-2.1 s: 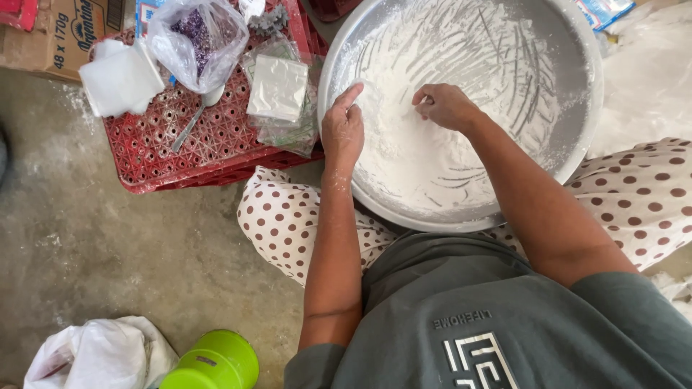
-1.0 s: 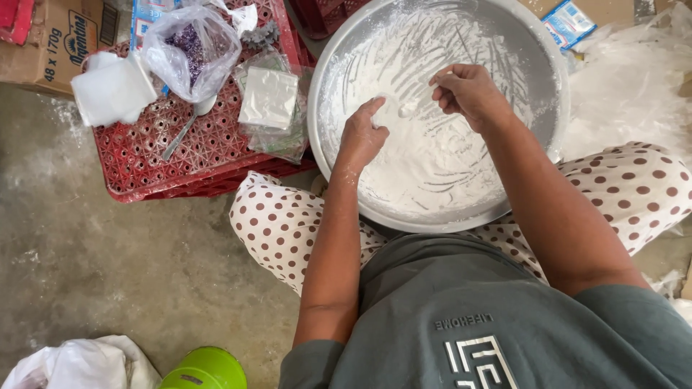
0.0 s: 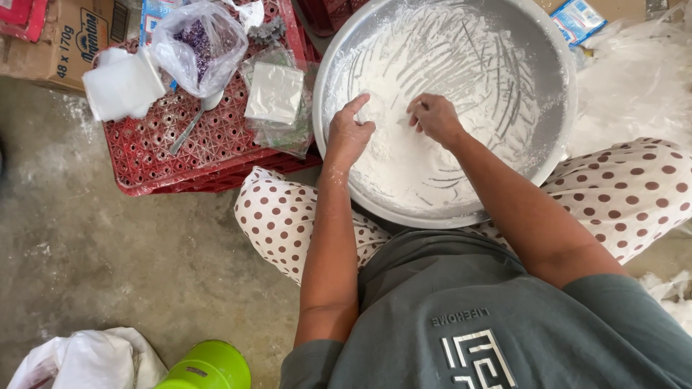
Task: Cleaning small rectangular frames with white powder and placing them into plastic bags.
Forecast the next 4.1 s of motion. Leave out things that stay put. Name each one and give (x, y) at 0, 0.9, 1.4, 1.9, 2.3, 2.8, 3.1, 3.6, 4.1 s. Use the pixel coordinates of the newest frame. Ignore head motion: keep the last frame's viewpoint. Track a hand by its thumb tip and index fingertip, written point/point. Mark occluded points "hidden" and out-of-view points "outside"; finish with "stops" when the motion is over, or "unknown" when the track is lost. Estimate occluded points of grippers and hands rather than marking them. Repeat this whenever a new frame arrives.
small spoon: (409, 115) (408, 123) (424, 107) (416, 88) (446, 85) hidden hidden hidden hidden
small clear bag of white powder: (374, 110) (368, 112) (381, 112) (395, 113) (396, 112) (398, 112) (395, 119) (406, 121) (403, 124)
left hand: (368, 128)/(366, 98) (363, 129)/(361, 100) (375, 131)/(375, 100) (387, 132)/(388, 100) (386, 130)/(388, 99) (386, 113)/(386, 98) (387, 118)/(387, 110) (401, 132)/(401, 112) (401, 116)/(400, 114)
right hand: (416, 106)/(409, 111) (414, 114)/(409, 116) (442, 86)/(436, 89) (433, 77)/(422, 74) (461, 79)/(465, 73) (405, 104)/(411, 94) (405, 107)/(406, 98) (399, 113)/(389, 108) outside/(461, 7)

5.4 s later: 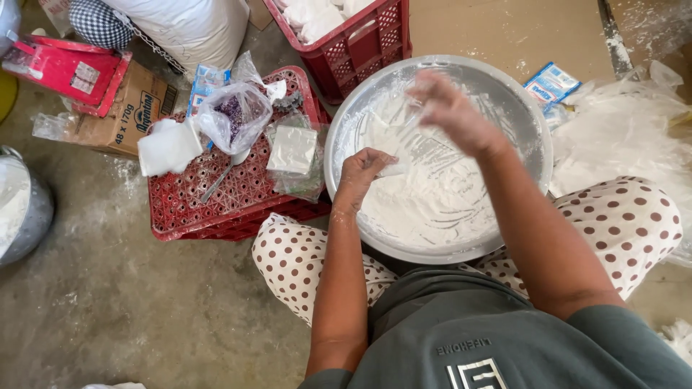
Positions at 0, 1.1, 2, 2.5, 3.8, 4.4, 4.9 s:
small clear bag of white powder: (391, 164) (380, 150) (383, 113) (409, 162) (607, 101) hidden hidden
left hand: (388, 159)/(387, 159) (338, 140)/(373, 131) (374, 140)/(346, 119) (400, 144)/(416, 165) (391, 150)/(384, 135) (390, 161)/(388, 150) (377, 163)/(371, 150)
right hand: (418, 110)/(416, 74) (365, 109)/(363, 129) (386, 79)/(378, 100) (433, 68)/(409, 74) (690, 109)/(672, 110) outside outside

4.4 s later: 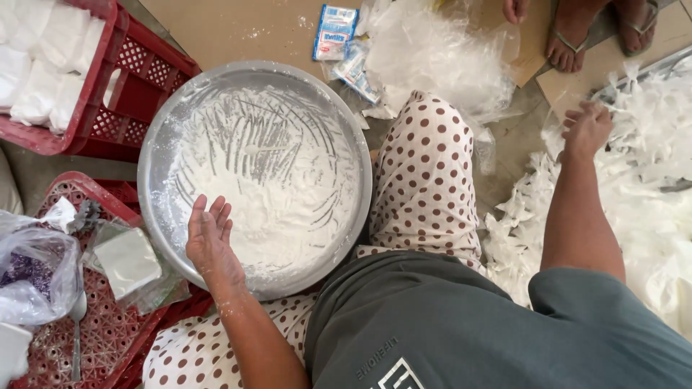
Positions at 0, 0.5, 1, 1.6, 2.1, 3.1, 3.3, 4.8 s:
small spoon: hidden hidden (250, 153) (254, 142) (259, 128) (242, 156) (254, 109) (229, 120)
large metal basin of white powder: (255, 180) (255, 180) (255, 180) (255, 180) (246, 170) (256, 163) (254, 163) (264, 158)
left hand: (207, 213)/(203, 198) (199, 221)/(190, 207) (118, 241)/(120, 217) (67, 216)/(58, 204) (153, 210)/(138, 210) (156, 223)/(144, 209) (153, 222)/(144, 208) (150, 215)/(148, 200)
right hand: (595, 104)/(583, 102) (473, 26)/(465, 17) (270, 147)/(269, 144) (264, 139)/(265, 139) (266, 126)/(264, 120) (250, 160)/(247, 156) (256, 112)/(255, 109) (242, 127)/(232, 117)

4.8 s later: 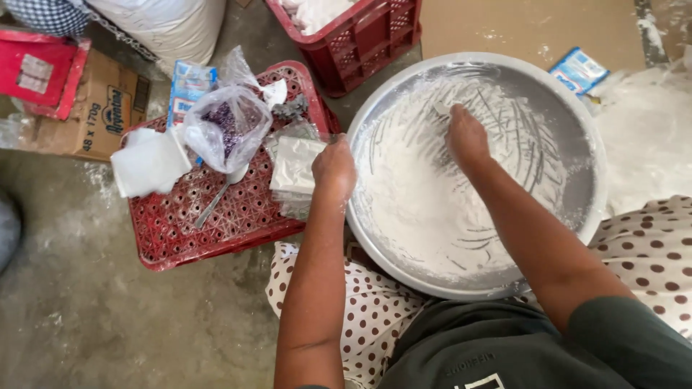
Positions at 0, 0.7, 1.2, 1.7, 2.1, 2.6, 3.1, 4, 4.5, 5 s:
small spoon: (446, 115) hidden hidden hidden hidden hidden (473, 149) hidden hidden hidden
large metal basin of white powder: (476, 175) (471, 180) (468, 178) (468, 178) (471, 177) (467, 177) (466, 179) (467, 181) stops
right hand: (452, 128)/(450, 114) (435, 121)/(432, 123) (464, 90)/(453, 87) (511, 104)/(506, 108) (526, 117)/(527, 121) (514, 162)/(514, 163) (483, 160)/(488, 152) (506, 153)/(509, 135) (503, 133)/(504, 117) (503, 119)/(500, 139)

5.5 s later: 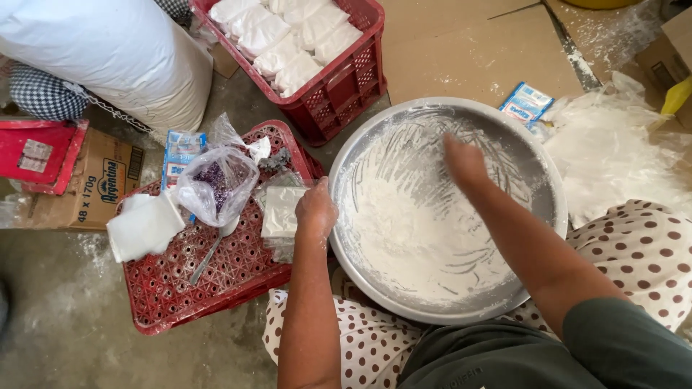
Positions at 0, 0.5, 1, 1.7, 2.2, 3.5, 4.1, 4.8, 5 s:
small spoon: hidden hidden hidden hidden (388, 163) hidden (393, 163) (410, 165) (415, 165)
right hand: (446, 141)/(443, 155) (413, 154)/(405, 150) (401, 169)/(389, 169) (407, 173)/(395, 172) (396, 162)/(391, 160) (404, 192)/(397, 193) (408, 168)/(403, 164) (421, 203)/(420, 203) (427, 175)/(423, 172)

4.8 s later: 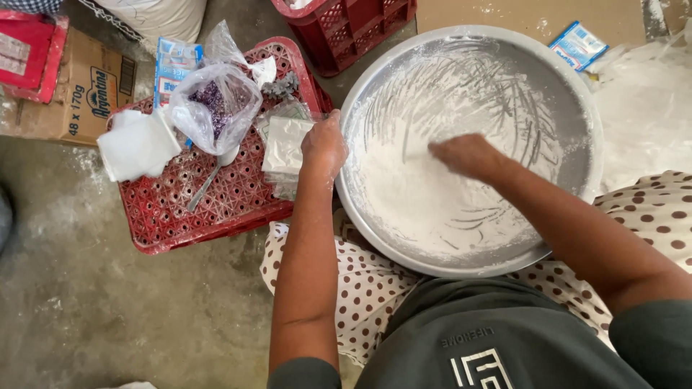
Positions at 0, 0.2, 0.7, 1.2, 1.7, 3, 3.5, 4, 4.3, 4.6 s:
small spoon: (435, 105) (440, 106) (448, 110) (456, 114) (466, 119) hidden hidden hidden hidden hidden
empty clear plastic bag: hidden hidden (300, 140) (290, 143) (291, 145) (396, 122) (421, 133) (450, 145) (449, 167) (428, 167)
left hand: (336, 140)/(335, 114) (332, 136)/(331, 116) (285, 144)/(269, 142) (272, 147)/(265, 150) (254, 141)/(251, 142) (380, 85)/(401, 107) (397, 109)/(411, 114) (364, 113)/(395, 105) (431, 149)/(426, 147) (420, 144)/(416, 148)
right hand: (440, 150)/(439, 149) (451, 119)/(448, 115) (462, 139)/(459, 132) (478, 114)/(478, 111) (474, 106)/(470, 102) (400, 146)/(400, 141) (399, 140)/(416, 150) (425, 94)/(448, 119) (409, 111)/(441, 128) (472, 91)/(472, 104)

